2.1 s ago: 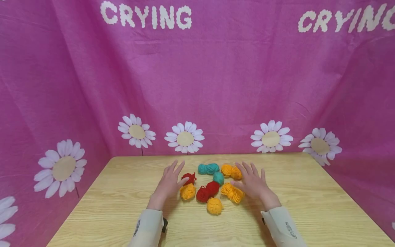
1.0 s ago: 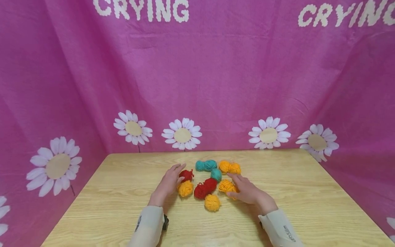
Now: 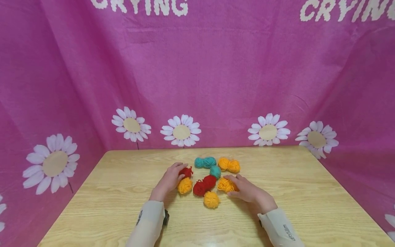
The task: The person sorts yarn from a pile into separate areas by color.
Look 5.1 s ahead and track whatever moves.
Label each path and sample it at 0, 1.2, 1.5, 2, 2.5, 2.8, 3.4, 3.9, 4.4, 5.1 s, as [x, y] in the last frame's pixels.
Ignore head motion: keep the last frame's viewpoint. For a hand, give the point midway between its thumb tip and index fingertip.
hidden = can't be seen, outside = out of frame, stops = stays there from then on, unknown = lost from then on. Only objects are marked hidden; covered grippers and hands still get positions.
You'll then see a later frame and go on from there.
yellow yarn skein: [226, 185] [226, 186] [226, 186] [227, 182] [228, 176] [228, 174] [232, 172] [238, 169] [245, 168] [256, 167]
right hand: [227, 182] [227, 183] [227, 183] [228, 178] [229, 173] [229, 171] [234, 169] [240, 166] [246, 166] [256, 165]

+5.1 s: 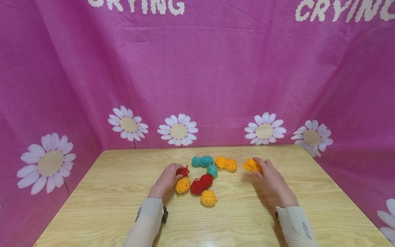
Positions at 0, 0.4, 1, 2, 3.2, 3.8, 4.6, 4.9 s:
yellow yarn skein: [252, 165] [258, 166] [265, 168] [266, 174] [266, 174] [269, 177] stops
right hand: [253, 164] [258, 164] [263, 166] [268, 173] [265, 171] [257, 168] [240, 169] [234, 171]

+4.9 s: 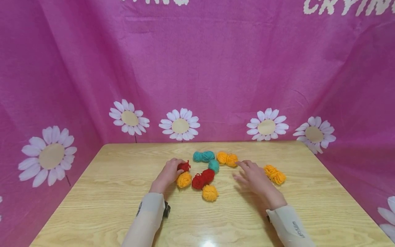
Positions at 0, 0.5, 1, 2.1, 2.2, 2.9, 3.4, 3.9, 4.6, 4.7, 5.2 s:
right hand: [236, 168] [225, 172] [216, 178] [208, 193] [208, 193] [208, 195] [208, 195] [208, 194] [209, 191] [210, 190] [212, 186]

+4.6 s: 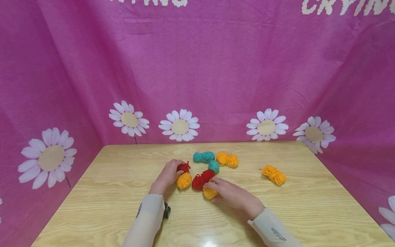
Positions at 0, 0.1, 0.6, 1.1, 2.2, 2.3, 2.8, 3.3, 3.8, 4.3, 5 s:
yellow yarn ball: [210, 193] [211, 192] [214, 188] [221, 184] [240, 178] [242, 178] [250, 177] [257, 175] stops
right hand: [209, 192] [210, 191] [212, 187] [219, 184] [236, 177] [237, 177] [246, 175] [254, 174] [259, 175] [258, 177] [254, 174]

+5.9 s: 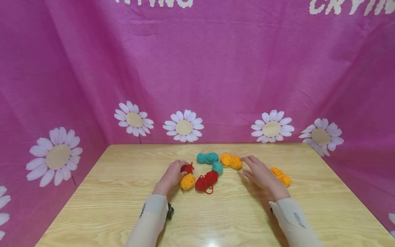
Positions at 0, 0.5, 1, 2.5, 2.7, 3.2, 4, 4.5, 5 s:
yellow yarn skein: [231, 161] [231, 161] [227, 161] [228, 164] [229, 164] [231, 163] [237, 164] [244, 164] [252, 165]
right hand: [241, 164] [232, 161] [228, 158] [231, 160] [232, 161] [234, 160] [239, 160] [245, 161] [254, 164]

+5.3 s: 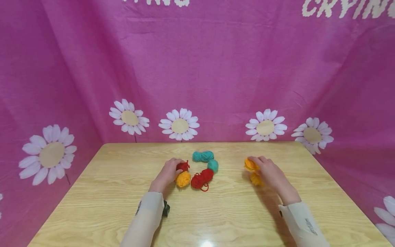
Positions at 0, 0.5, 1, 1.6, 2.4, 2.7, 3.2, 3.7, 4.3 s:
yellow yarn skein: [251, 165] [262, 170] [269, 175] [273, 182] [273, 185] [271, 185] [271, 185] [271, 185] hidden
small red yarn ball: [183, 167] [183, 167] [183, 167] [183, 167] [183, 167] [182, 167] [176, 165] [170, 164] [158, 166]
left hand: [188, 165] [188, 165] [188, 165] [188, 165] [188, 166] [187, 165] [182, 163] [175, 162] [164, 163]
right hand: [253, 163] [263, 168] [271, 174] [273, 179] [270, 182] [269, 180] [268, 179] [260, 177] [248, 174]

